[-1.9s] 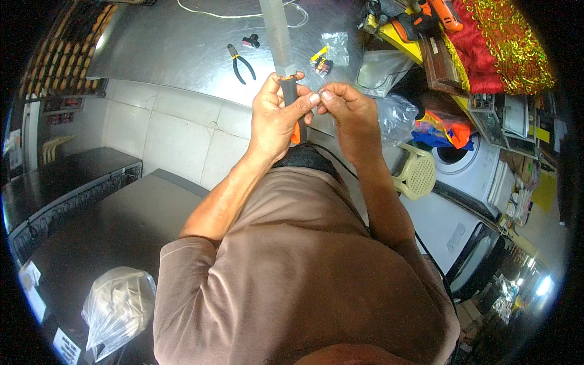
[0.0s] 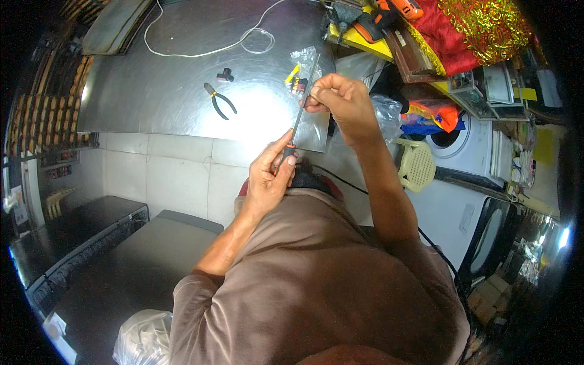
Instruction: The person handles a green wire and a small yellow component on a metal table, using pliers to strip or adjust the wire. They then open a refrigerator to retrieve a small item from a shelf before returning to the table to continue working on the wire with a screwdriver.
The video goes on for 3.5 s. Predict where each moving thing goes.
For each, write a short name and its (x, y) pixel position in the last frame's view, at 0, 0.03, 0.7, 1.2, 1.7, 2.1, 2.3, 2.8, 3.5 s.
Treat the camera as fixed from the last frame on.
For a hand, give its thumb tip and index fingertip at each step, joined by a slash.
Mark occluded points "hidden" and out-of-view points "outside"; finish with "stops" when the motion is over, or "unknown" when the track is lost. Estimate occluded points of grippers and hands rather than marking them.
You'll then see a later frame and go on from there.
metal file with orange and black handle: (297, 123) (297, 124) (297, 133) stops
tiny metal piece: (309, 95) (309, 96) (306, 108) (308, 103) (312, 101) (312, 107) (315, 101) stops
left hand: (294, 159)/(290, 134) (293, 160)/(290, 135) (294, 167)/(291, 143) (293, 170)/(290, 145) stops
right hand: (314, 90)/(310, 93) (314, 92)/(310, 94) (310, 104)/(307, 107) (312, 98)/(309, 101) (317, 94)/(315, 97) (316, 102)/(315, 105) (319, 95)/(317, 99) stops

